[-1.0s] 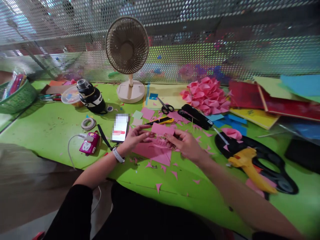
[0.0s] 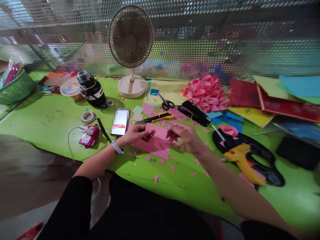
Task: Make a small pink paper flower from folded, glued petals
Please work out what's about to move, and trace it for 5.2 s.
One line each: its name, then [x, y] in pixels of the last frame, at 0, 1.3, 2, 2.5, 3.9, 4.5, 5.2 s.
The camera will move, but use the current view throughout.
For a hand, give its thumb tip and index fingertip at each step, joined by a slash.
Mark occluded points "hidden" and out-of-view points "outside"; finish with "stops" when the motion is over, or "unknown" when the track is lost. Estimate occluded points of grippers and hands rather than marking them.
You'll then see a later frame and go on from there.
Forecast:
left hand: [154, 132]/[151, 136] [155, 137]/[154, 134] [156, 138]/[158, 135] [156, 136]/[157, 138] [159, 142]/[156, 143] [156, 139]/[158, 142] [157, 142]/[158, 148]
right hand: [167, 130]/[167, 135] [158, 138]/[157, 138] [158, 136]/[160, 138] [160, 133]/[164, 137] [158, 137]/[161, 142] [159, 133]/[163, 140] [158, 134]/[162, 141]

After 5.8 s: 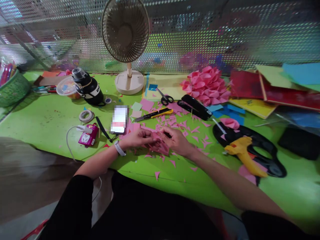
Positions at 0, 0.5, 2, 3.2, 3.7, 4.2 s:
small pink paper square: [157, 136] [156, 132] [147, 120] [150, 124] stops
black-handled scissors: [164, 98] [164, 98] [166, 98] [162, 136] stops
left hand: [159, 141]/[158, 145] [156, 135]/[154, 139] [148, 122]/[144, 124] [152, 125]/[147, 128] [152, 126]/[150, 129] [153, 127]/[152, 130]
right hand: [156, 134]/[161, 140] [156, 132]/[159, 138] [167, 107]/[169, 106] [160, 144]/[165, 142] stops

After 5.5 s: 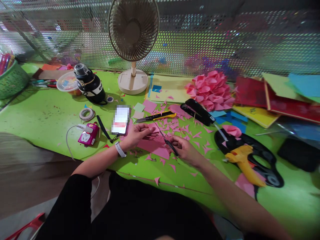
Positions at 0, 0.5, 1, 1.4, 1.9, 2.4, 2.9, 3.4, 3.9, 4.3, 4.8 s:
small pink paper square: [154, 127] [153, 128] [154, 130] [154, 131] [154, 133] [154, 134] [153, 134] [152, 132] [155, 127] [155, 128] [157, 130]
black-handled scissors: [166, 141] [166, 141] [166, 141] [166, 142] [166, 142] [167, 142] [166, 144] [171, 137] [173, 132] [172, 134] [171, 137]
right hand: [163, 148]/[167, 147] [163, 148]/[167, 147] [163, 148]/[167, 147] [163, 147]/[167, 148] [163, 148]/[168, 148] [163, 149]/[168, 150] [164, 149]/[168, 150] [168, 143]/[172, 143] [173, 138]/[177, 137] [173, 139]/[177, 136] [171, 137]/[169, 129]

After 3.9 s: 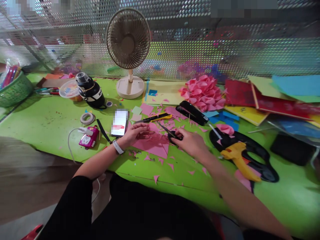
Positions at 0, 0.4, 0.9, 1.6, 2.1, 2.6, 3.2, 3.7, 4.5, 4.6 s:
small pink paper square: [152, 127] [153, 129] [154, 131] [158, 138] [157, 137] [150, 136] [151, 140] [151, 140] hidden hidden
small light green paper square: [137, 110] [137, 110] [137, 110] [137, 110] [137, 110] [137, 110] [136, 111] [140, 105] [151, 129] [151, 131]
left hand: [148, 128]/[147, 127] [148, 127]/[147, 128] [151, 131]/[148, 130] [154, 136]/[153, 131] [154, 135]/[154, 128] [154, 135]/[150, 134] [148, 131]/[146, 132] [144, 126]/[144, 124] [151, 129]/[148, 132] [152, 130]/[149, 134]
right hand: [170, 138]/[174, 138] [171, 140]/[174, 137] [167, 137]/[166, 130] [160, 135]/[160, 136] [156, 135]/[159, 137] [184, 118]/[185, 120] [140, 111]/[144, 108] [141, 110]/[142, 103] [156, 136]/[150, 133] [156, 133]/[152, 133]

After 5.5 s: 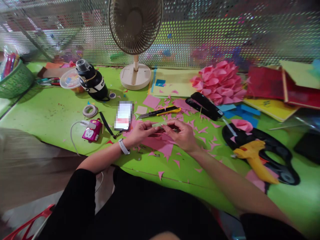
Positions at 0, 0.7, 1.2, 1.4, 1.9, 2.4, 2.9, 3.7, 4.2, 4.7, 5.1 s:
small light green paper square: [158, 125] [159, 128] [162, 126] [162, 126] [161, 126] [166, 119] [158, 124] [160, 125] [161, 128] [162, 127] [161, 126]
left hand: [160, 129]/[163, 128] [162, 131]/[163, 123] [160, 129]/[157, 119] [159, 128]/[156, 119] [161, 130]/[157, 119] [156, 121]/[155, 117] [157, 123]/[154, 125] [159, 129]/[160, 124] [160, 131]/[164, 123] [161, 132]/[164, 123] [159, 128]/[160, 121]
right hand: [163, 127]/[164, 128] [163, 126]/[169, 132] [161, 130]/[165, 133] [161, 132]/[164, 134] [161, 130]/[166, 134] [167, 124]/[168, 130] [165, 132]/[163, 125] [163, 129]/[164, 130] [162, 128]/[165, 130] [162, 129]/[165, 131] [166, 120]/[168, 128]

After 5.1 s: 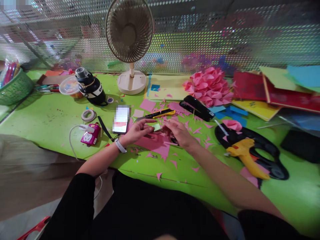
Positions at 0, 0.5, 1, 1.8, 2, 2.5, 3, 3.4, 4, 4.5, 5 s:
black-handled scissors: [174, 138] [174, 138] [174, 138] [174, 138] [174, 138] [174, 138] [174, 132] [202, 105] [165, 131] [164, 132] [163, 135]
small light green paper square: [157, 127] [156, 130] [156, 129] [156, 128] [155, 128] [147, 119] [149, 119] [150, 119] [150, 120] [151, 121] [153, 123]
left hand: [155, 129]/[156, 123] [158, 131]/[157, 136] [159, 132]/[156, 136] [158, 133]/[154, 137] [157, 132]/[154, 136] [149, 120]/[147, 123] [152, 121]/[148, 124] [152, 122]/[147, 123] [152, 123]/[149, 125] [151, 123]/[148, 125] [154, 125]/[151, 126]
right hand: [162, 122]/[164, 129] [157, 127]/[161, 131] [156, 128]/[158, 131] [158, 126]/[162, 133] [157, 128]/[163, 135] [166, 126]/[169, 130] [178, 140]/[176, 135] [191, 121]/[196, 119] [165, 141]/[171, 138] [163, 145]/[169, 139] [164, 144]/[167, 142]

